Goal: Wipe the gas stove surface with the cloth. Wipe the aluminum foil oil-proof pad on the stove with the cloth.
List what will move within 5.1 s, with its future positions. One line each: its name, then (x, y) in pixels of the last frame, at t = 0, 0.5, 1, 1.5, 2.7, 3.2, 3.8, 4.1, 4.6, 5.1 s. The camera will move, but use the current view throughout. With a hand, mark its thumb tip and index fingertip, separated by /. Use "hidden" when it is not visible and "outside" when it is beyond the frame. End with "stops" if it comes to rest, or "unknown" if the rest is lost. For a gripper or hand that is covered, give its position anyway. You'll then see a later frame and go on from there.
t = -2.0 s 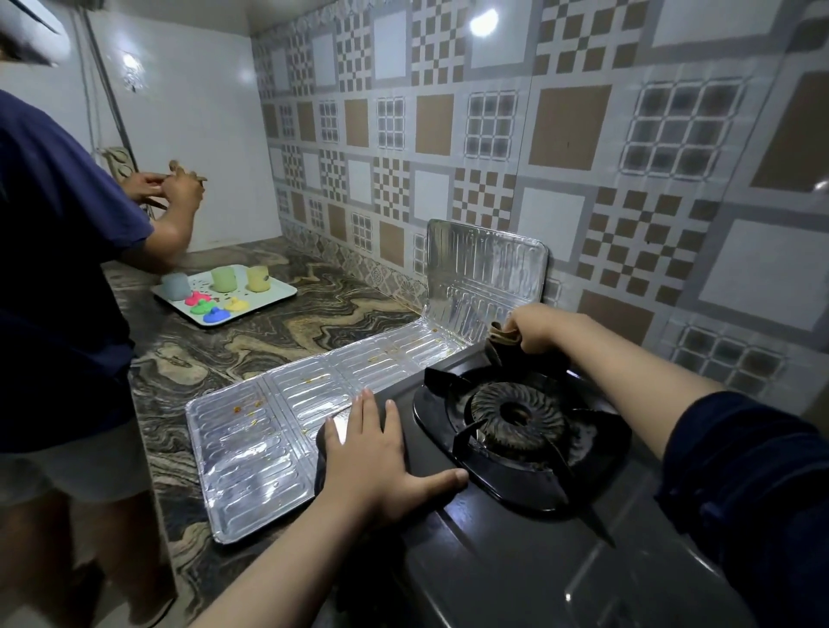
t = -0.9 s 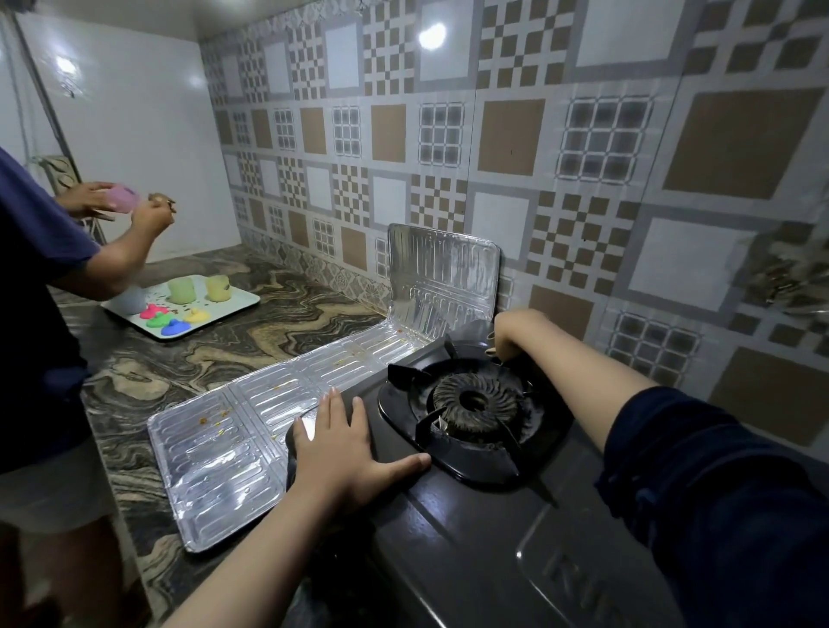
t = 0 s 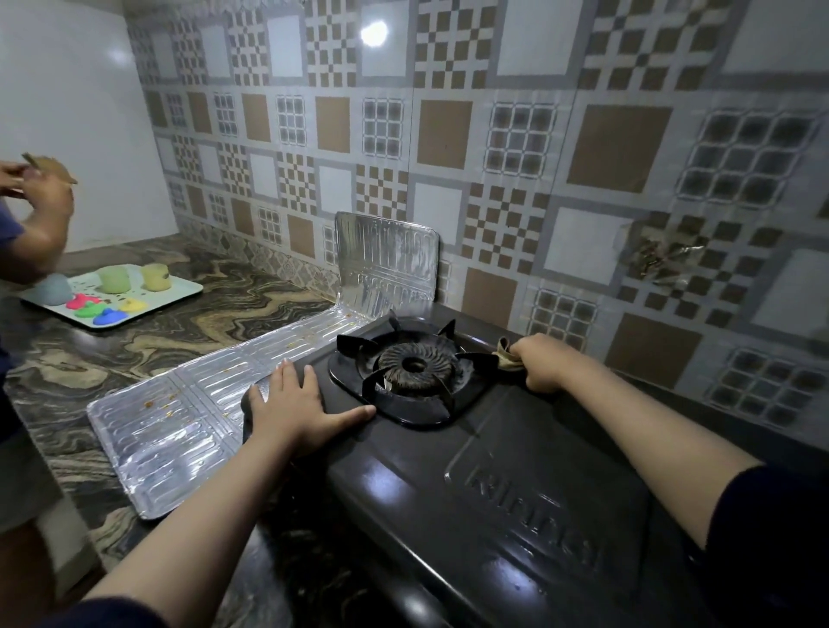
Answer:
brown cloth: (509, 357) (489, 395) (453, 380) (214, 346) (134, 426) (160, 465) (175, 496) (182, 422) (164, 366) (118, 396)
aluminum foil oil-proof pad: (275, 354) (275, 354) (275, 354) (275, 354) (245, 343) (239, 349) (240, 355) (249, 358) (248, 365) (224, 358)
left hand: (372, 408)/(307, 363) (373, 408)/(309, 360) (334, 378)/(301, 376) (162, 411)/(152, 398) (122, 462)/(100, 403) (120, 460)/(97, 402) (121, 459)/(100, 404) (142, 460)/(131, 392) (142, 482)/(132, 414) (121, 488)/(105, 420)
right hand: (531, 372)/(518, 369) (518, 405)/(511, 402) (450, 370)/(444, 366) (210, 335)/(207, 333) (167, 415)/(119, 415) (199, 445)/(148, 460) (203, 468)/(185, 496) (203, 407)/(187, 425) (173, 370)/(167, 374) (137, 406)/(112, 388)

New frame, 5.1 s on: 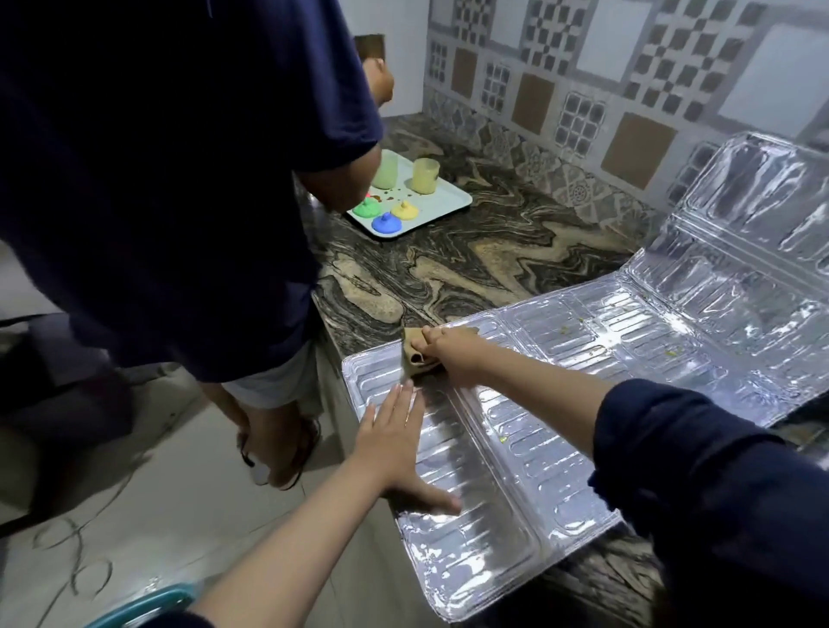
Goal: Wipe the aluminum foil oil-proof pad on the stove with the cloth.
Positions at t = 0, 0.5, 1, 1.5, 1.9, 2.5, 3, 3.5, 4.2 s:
brown cloth: (422, 350) (464, 423) (523, 515) (546, 484) (499, 479) (472, 457) (484, 306) (470, 359) (556, 475)
aluminum foil oil-proof pad: (609, 375) (622, 387) (621, 394) (627, 399) (627, 394) (619, 391) (620, 377) stops
left hand: (460, 508)/(420, 387) (461, 506)/(421, 386) (464, 512)/(419, 386) (460, 509)/(422, 386) (459, 509)/(421, 386) (457, 507)/(420, 387) (484, 479)/(442, 365) (487, 480)/(444, 363) (492, 482)/(444, 362)
right hand: (443, 371)/(414, 336) (501, 431)/(451, 405) (574, 506)/(519, 515) (555, 463)/(521, 471) (484, 439)/(469, 407) (499, 475)/(488, 435) (501, 324)/(486, 306) (497, 378)/(470, 341) (588, 489)/(552, 475)

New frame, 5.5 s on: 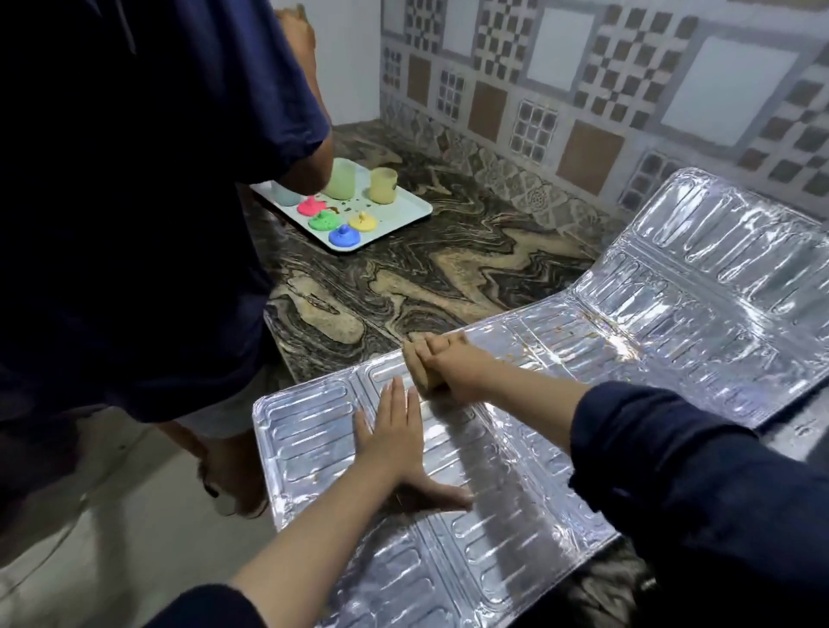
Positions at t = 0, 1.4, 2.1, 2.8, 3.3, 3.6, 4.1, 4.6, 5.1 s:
brown cloth: (425, 363) (550, 461) (445, 368) (507, 456) (583, 555) (612, 539) (477, 344) (441, 365) (463, 395)
aluminum foil oil-proof pad: (563, 408) (571, 404) (553, 411) (555, 409) (553, 410) (549, 411) (522, 428) (499, 431) (497, 436)
left hand: (471, 503)/(411, 386) (464, 522)/(401, 393) (478, 507)/(408, 385) (503, 521)/(435, 393) (504, 524)/(434, 396) (504, 526)/(436, 397) (463, 553)/(400, 411) (469, 519)/(410, 395) (472, 519)/(417, 391)
right hand: (450, 380)/(420, 343) (579, 456)/(546, 463) (467, 378)/(437, 347) (537, 466)/(509, 453) (611, 541)/(592, 554) (633, 507)/(614, 529) (509, 343)/(465, 334) (470, 387)/(430, 345) (492, 426)/(450, 389)

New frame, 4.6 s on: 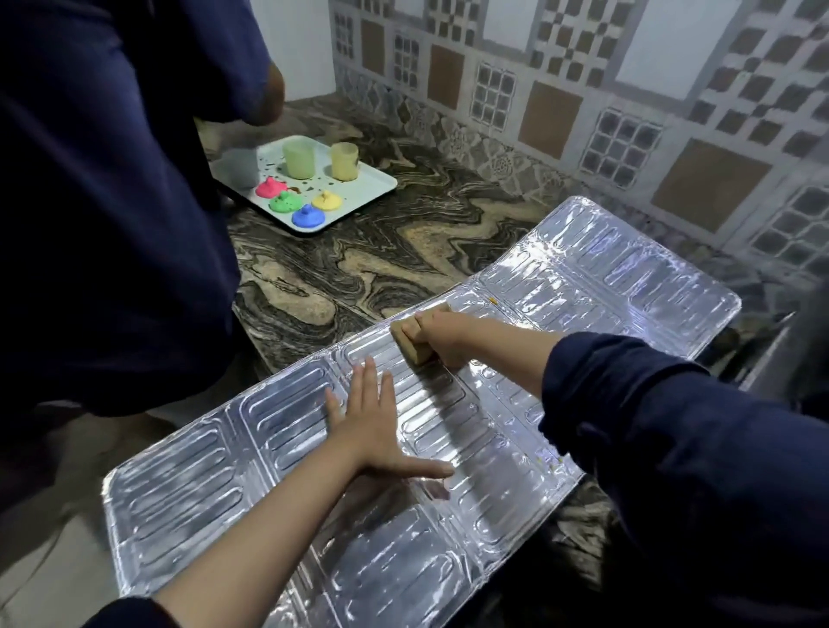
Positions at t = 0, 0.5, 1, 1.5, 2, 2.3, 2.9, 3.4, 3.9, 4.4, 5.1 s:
brown cloth: (416, 338) (439, 365) (547, 480) (564, 460) (413, 322) (411, 338) (443, 365) (535, 452) (553, 390) (448, 314) (501, 365)
aluminum foil oil-proof pad: (474, 395) (473, 400) (476, 390) (483, 390) (458, 413) (453, 411) (462, 410) (460, 417) (459, 413) (455, 406) (456, 416)
left hand: (450, 480)/(386, 369) (454, 480)/(393, 365) (457, 481)/(395, 362) (452, 486)/(392, 365) (410, 523)/(361, 388) (443, 479)/(376, 373) (489, 463)/(406, 366) (489, 464)/(406, 365) (492, 464)/(407, 365) stops
right hand: (446, 356)/(403, 319) (468, 392)/(426, 360) (565, 465)/(571, 487) (596, 417)/(575, 444) (442, 333)/(407, 313) (434, 361)/(401, 324) (474, 382)/(426, 355) (553, 460)/(554, 483) (559, 373)/(539, 399) (474, 343)/(435, 299) (534, 361)/(486, 365)

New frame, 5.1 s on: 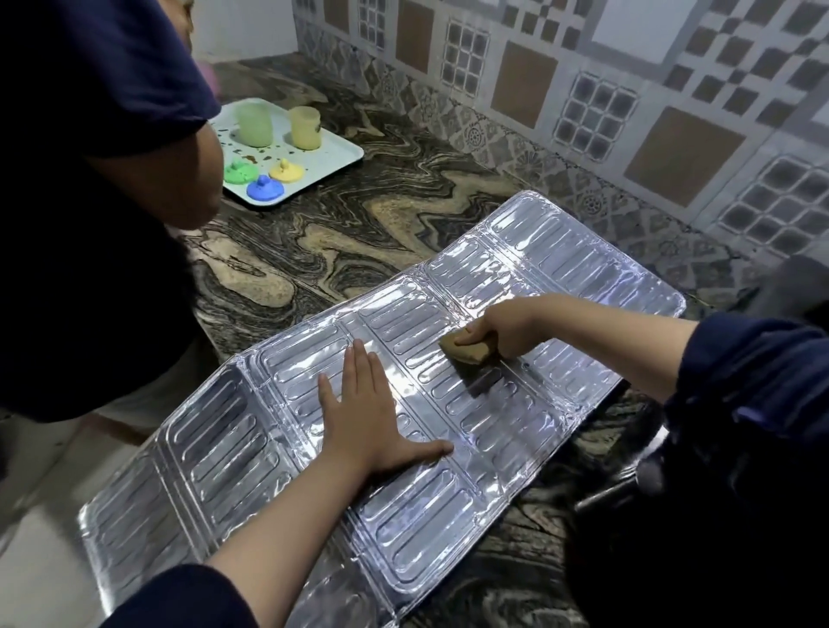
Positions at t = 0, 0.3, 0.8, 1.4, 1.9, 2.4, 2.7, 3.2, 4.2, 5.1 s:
brown cloth: (469, 347) (499, 377) (555, 435) (414, 289) (403, 318) (422, 341) (493, 416) (553, 441) (399, 302) (528, 428)
aluminum foil oil-proof pad: (421, 401) (419, 402) (420, 408) (359, 450) (348, 450) (351, 444) (346, 447) (346, 451) (284, 458) (284, 471)
left hand: (457, 444)/(369, 349) (457, 444)/(368, 349) (456, 451)/(369, 352) (385, 503)/(317, 382) (454, 437)/(392, 348) (463, 428)/(401, 352) (466, 431)/(400, 351) (464, 432)/(401, 353) (443, 403)/(380, 333) (444, 403)/(376, 337)
right hand: (503, 342)/(454, 347) (531, 357)/(496, 378) (568, 433)/(575, 436) (434, 292)/(404, 291) (435, 343)/(391, 303) (453, 358)/(407, 331) (503, 428)/(505, 434) (576, 391)/(545, 424) (425, 322)/(385, 288) (565, 416)/(525, 438)

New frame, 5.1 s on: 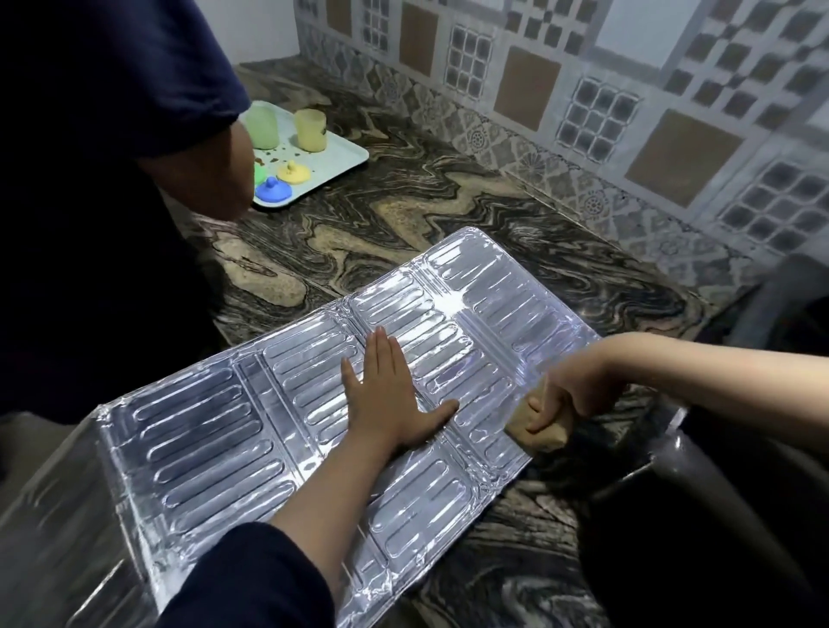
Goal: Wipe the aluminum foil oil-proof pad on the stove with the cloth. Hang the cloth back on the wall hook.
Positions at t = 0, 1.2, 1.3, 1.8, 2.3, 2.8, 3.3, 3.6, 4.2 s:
brown cloth: (539, 422) (416, 291) (457, 276) (519, 322) (596, 374) (573, 351) (590, 299) (606, 262) (818, 200)
aluminum foil oil-proof pad: (311, 464) (304, 464) (308, 461) (307, 467) (311, 452) (379, 399) (443, 363) stops
left hand: (458, 398)/(389, 335) (455, 395)/(387, 334) (458, 395)/(391, 332) (460, 398)/(389, 333) (466, 397)/(399, 331) (517, 346)/(451, 293) (541, 254)/(529, 261) (583, 213)/(582, 224) outside
right hand: (575, 410)/(536, 432) (454, 303)/(404, 283) (489, 287)/(444, 265) (554, 328)/(506, 323) (604, 379)/(609, 388) (594, 339)/(569, 355) (610, 275)/(589, 281) (640, 241)/(610, 239) outside

